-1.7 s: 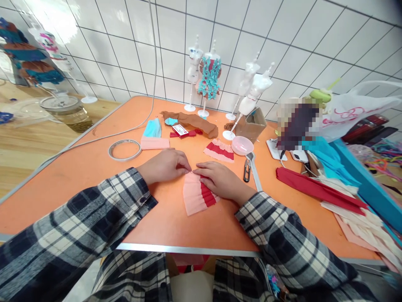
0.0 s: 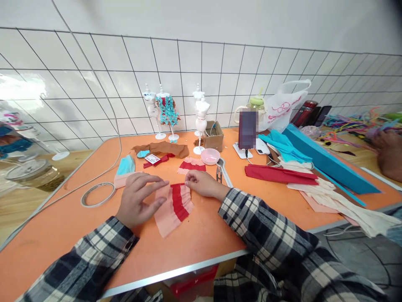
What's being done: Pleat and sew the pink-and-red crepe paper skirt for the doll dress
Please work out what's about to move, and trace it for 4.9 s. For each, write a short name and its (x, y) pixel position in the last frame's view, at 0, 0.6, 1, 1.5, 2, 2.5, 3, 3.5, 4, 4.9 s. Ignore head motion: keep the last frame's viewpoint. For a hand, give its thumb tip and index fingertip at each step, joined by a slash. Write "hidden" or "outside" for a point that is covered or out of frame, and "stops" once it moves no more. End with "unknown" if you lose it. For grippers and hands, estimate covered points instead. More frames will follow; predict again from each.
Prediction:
pink-and-red pleated crepe paper skirt: (173, 207) (180, 184) (178, 175) (172, 180) (174, 199) (189, 199) (177, 189) (185, 186) (184, 183) (160, 180)
small metal thread snips: (219, 174) (219, 174) (219, 174) (219, 174) (219, 174) (219, 174) (219, 174) hidden hidden (223, 181)
left hand: (164, 195)/(167, 185) (183, 200)/(185, 184) (173, 193)/(186, 185) (162, 180)/(159, 170) (170, 186)/(170, 182) (174, 198)/(179, 196) (166, 184)/(168, 177) (178, 192)/(182, 189) (176, 200)/(180, 193) (169, 187)/(165, 183)
right hand: (187, 184)/(186, 182) (190, 172)/(191, 169) (193, 171)/(194, 166) (183, 178)/(183, 174) (179, 184)/(184, 183) (186, 179)/(184, 166) (186, 181)/(186, 168) (189, 175)/(189, 161) (195, 169)/(195, 157) (226, 184)/(228, 183)

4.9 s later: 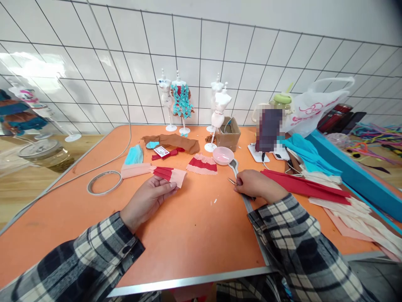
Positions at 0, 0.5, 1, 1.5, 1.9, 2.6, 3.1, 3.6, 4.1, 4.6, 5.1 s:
pink-and-red pleated crepe paper skirt: (170, 175) (170, 175) (174, 178) (175, 179) (175, 179) (175, 179) (178, 181) stops
small metal thread snips: (236, 184) (191, 196) (192, 197) (192, 198) (192, 198) (192, 199) (192, 202) (192, 204) (192, 204) (191, 205) (192, 200)
left hand: (178, 184)/(175, 179) (181, 186)/(175, 182) (187, 191)/(180, 186) (188, 192)/(181, 186) (189, 192)/(182, 186) (187, 191)/(181, 185) (188, 195)/(185, 189) stops
right hand: (238, 187)/(241, 187) (191, 199)/(195, 206) (189, 200)/(193, 207) (188, 200)/(194, 208) (189, 198)/(195, 208) (189, 199)/(195, 208) (189, 202)/(195, 211) (188, 205)/(195, 213) (190, 204)/(196, 213) (189, 208)/(196, 216) (190, 202)/(196, 211)

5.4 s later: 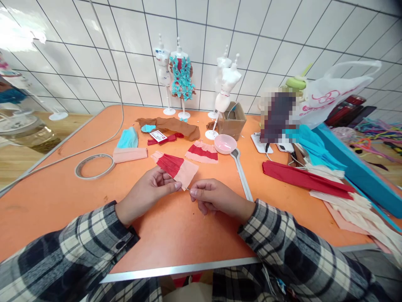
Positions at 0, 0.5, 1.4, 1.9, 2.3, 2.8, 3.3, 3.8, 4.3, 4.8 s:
left hand: (186, 184)/(182, 177) (186, 184)/(182, 178) (184, 186)/(181, 179) (186, 190)/(183, 180) (187, 192)/(183, 181) (182, 184)/(179, 177) (185, 186)/(180, 179) stops

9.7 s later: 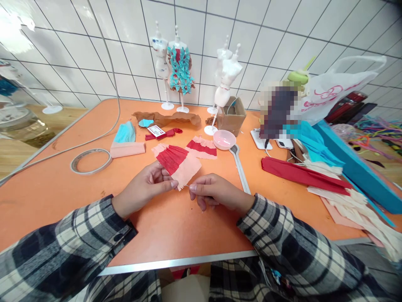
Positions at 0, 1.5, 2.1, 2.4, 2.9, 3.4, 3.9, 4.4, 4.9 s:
pink-and-red pleated crepe paper skirt: (177, 163) (174, 161) (176, 164) (176, 164) (176, 163) (177, 164) (178, 164) (180, 166) (175, 171)
left hand: (181, 183)/(181, 174) (180, 183)/(178, 173) (182, 184)/(180, 174) (182, 184)/(180, 175) (180, 185)/(180, 173) (180, 184)/(180, 176) (182, 185)/(181, 178) (182, 186)/(183, 178) (185, 186)/(181, 185)

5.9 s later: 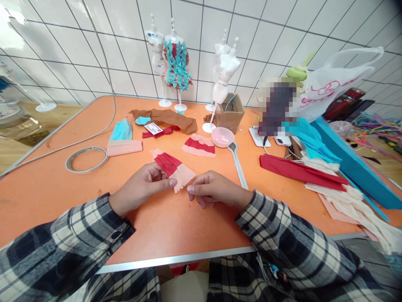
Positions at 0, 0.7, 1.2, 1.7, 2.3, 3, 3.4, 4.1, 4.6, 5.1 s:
left hand: (182, 186)/(183, 179) (179, 182)/(180, 173) (180, 183)/(181, 174) (178, 182)/(182, 170) (180, 183)/(184, 174) (182, 182)/(184, 176) (180, 183)/(183, 174) (178, 179)/(180, 171) stops

